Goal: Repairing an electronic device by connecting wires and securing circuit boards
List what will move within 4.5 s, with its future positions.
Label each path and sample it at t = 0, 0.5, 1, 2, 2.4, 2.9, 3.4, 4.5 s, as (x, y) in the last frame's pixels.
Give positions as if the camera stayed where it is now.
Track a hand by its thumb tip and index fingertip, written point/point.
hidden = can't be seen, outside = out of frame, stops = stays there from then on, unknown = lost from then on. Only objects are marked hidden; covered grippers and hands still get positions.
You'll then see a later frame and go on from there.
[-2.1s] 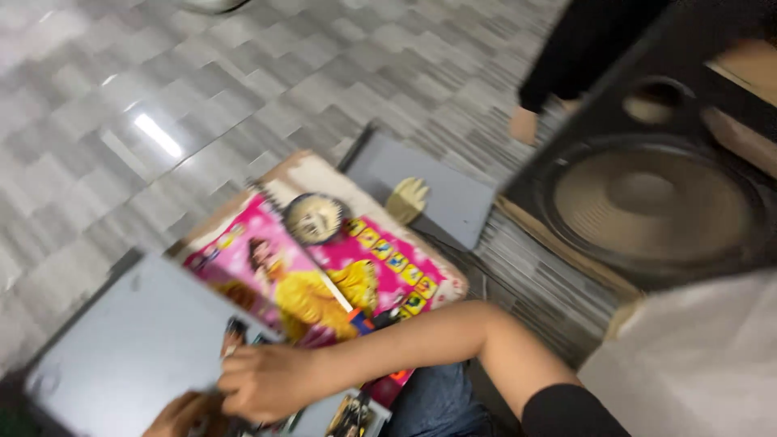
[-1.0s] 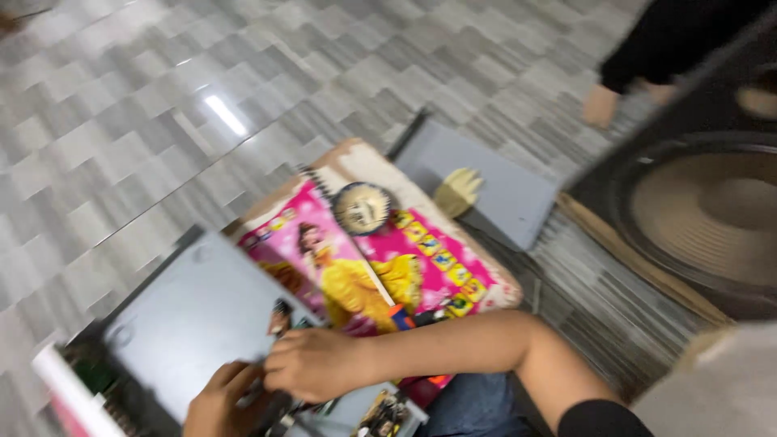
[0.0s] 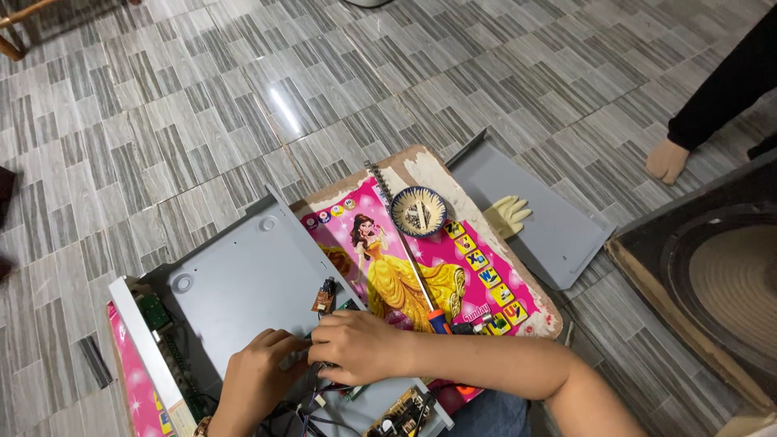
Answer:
bundle of wires with white connectors: (311, 396) (314, 385) (311, 386) (289, 397) (284, 403) (290, 398) stops
left hand: (304, 366)/(304, 350) (306, 369)/(300, 351) (303, 371)/(300, 355) (283, 377)/(285, 356) (279, 372)/(284, 356) (275, 375)/(284, 354) (271, 383)/(284, 357) (271, 380)/(285, 364)
right hand: (322, 369)/(316, 359) (323, 356)/(316, 350) (318, 354)/(314, 351) (300, 358)/(292, 358) (284, 360)/(286, 368) (286, 361)/(293, 365) (300, 357)/(297, 360) (304, 357)/(303, 359)

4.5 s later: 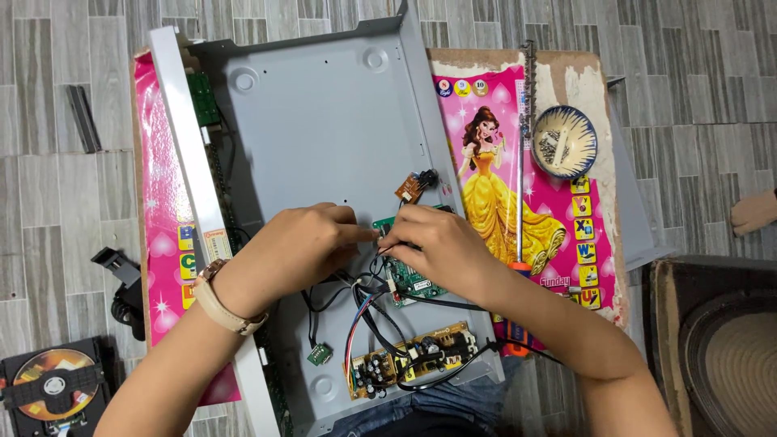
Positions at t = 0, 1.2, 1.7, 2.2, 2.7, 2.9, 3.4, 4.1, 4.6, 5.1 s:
left hand: (345, 254)/(364, 244) (320, 252)/(93, 371) (341, 197)/(272, 128) (350, 207)/(290, 158) (362, 244)/(374, 168) (346, 247)/(375, 210) (335, 264)/(371, 252) (348, 274)/(375, 262) (358, 269)/(358, 265) (347, 271)/(364, 260)
right hand: (394, 248)/(393, 250) (391, 261)/(393, 256) (390, 262)/(394, 259) (392, 264)/(394, 262) (392, 263)/(394, 259) (390, 258)/(393, 253) (384, 259)/(389, 253) (388, 255)/(392, 253) (386, 264)/(384, 257) (390, 262)/(387, 260)

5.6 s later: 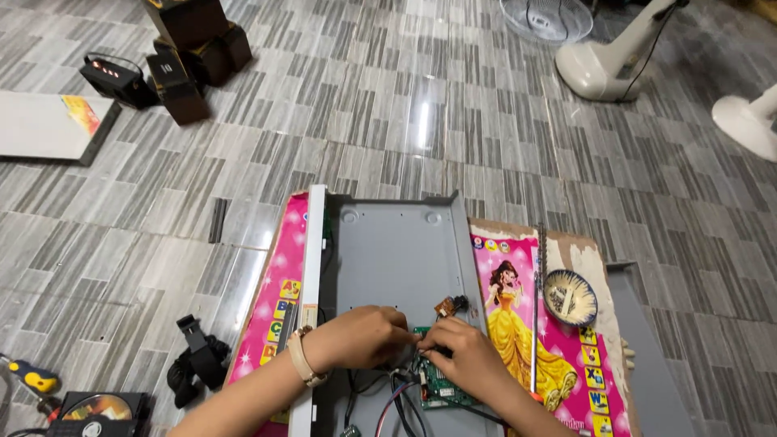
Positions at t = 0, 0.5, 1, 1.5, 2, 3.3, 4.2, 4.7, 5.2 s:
bundle of wires with white connectors: (401, 376) (402, 373) (407, 365) (404, 362) (394, 361) (395, 362) (396, 359) (395, 368) (395, 375)
left hand: (392, 352)/(410, 343) (396, 350)/(412, 341) (397, 343)/(408, 336) (396, 340)/(407, 331) (387, 332)/(401, 328) (384, 335)/(397, 330) (380, 332)/(399, 323) (381, 336)/(406, 320) (389, 335)/(409, 313)
right hand: (428, 353)/(428, 351) (428, 348)/(426, 344) (432, 339)/(434, 342) (432, 339)/(428, 339) (426, 336)/(421, 337) (424, 334)/(416, 333) (421, 326)/(418, 328) (425, 348)/(422, 348) (429, 366)/(422, 363)

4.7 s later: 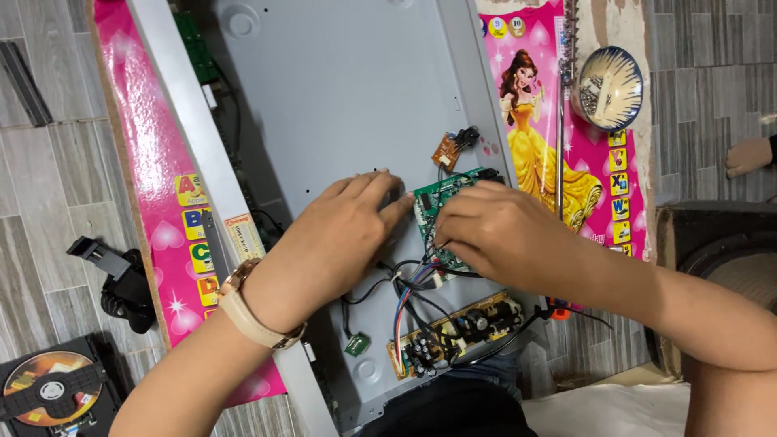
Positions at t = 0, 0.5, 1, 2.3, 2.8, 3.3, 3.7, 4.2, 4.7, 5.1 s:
bundle of wires with white connectors: (410, 274) (410, 279) (410, 280) (409, 286) (409, 267) (417, 267) (427, 270) (430, 265) (425, 262) (422, 270)
left hand: (376, 232)/(407, 199) (390, 233)/(412, 192) (388, 237)/(412, 192) (413, 261)/(410, 245) (421, 254)/(420, 235) (419, 255)/(431, 234) (430, 243)/(451, 218) (432, 233)/(444, 221) (427, 242)/(435, 234) (434, 259)/(446, 238)
right hand: (446, 238)/(443, 240) (451, 255)/(443, 256) (447, 260)/(444, 257) (442, 246)/(440, 219) (579, 275)/(597, 261) (575, 238)/(588, 235) (555, 227)/(568, 223) (550, 226)/(563, 223) (549, 230)/(559, 223) (554, 226)/(567, 223)

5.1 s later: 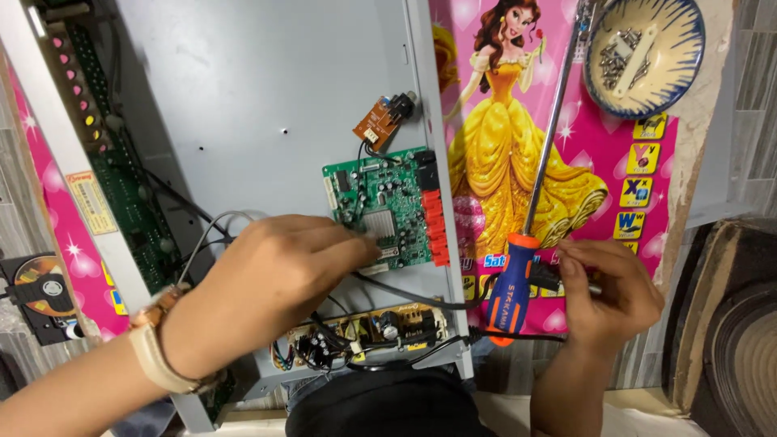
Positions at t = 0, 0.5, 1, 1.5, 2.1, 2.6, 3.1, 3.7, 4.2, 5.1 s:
bundle of wires with white connectors: (325, 285) (313, 290) (302, 286) (312, 282) (307, 286) (300, 293) (341, 289) (374, 315) (376, 298) (380, 302)
left hand: (346, 274)/(371, 250) (342, 273)/(369, 261) (303, 265)/(302, 239) (301, 269)/(319, 226) (289, 296)/(299, 263) (289, 313)/(301, 262) (333, 318)/(339, 299) (379, 293)/(364, 295) (376, 275)/(364, 276) (367, 295)/(368, 285)
right hand: (563, 251)/(581, 251) (569, 250)/(583, 252) (588, 266)/(601, 268) (531, 381)/(549, 375) (371, 296)/(357, 272) (362, 297)/(338, 294) (417, 314)/(403, 308) (430, 342)/(406, 330) (435, 337)/(411, 323) (442, 337)/(412, 321)

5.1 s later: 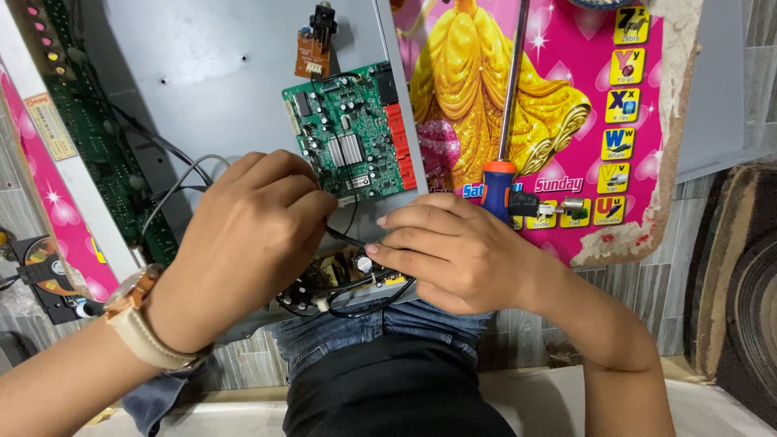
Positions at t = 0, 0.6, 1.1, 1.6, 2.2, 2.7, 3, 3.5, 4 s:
bundle of wires with white connectors: (338, 228) (362, 232) (363, 231) (362, 231) (362, 229) (362, 227) (364, 226) (364, 227) (359, 232)
left hand: (323, 220)/(324, 209) (343, 213)/(332, 219) (336, 224)/(329, 226) (340, 214)/(331, 226) (341, 215)/(333, 225) (341, 215)/(334, 224) (340, 214)/(334, 225) (343, 215)/(334, 225) (340, 222)/(335, 222)

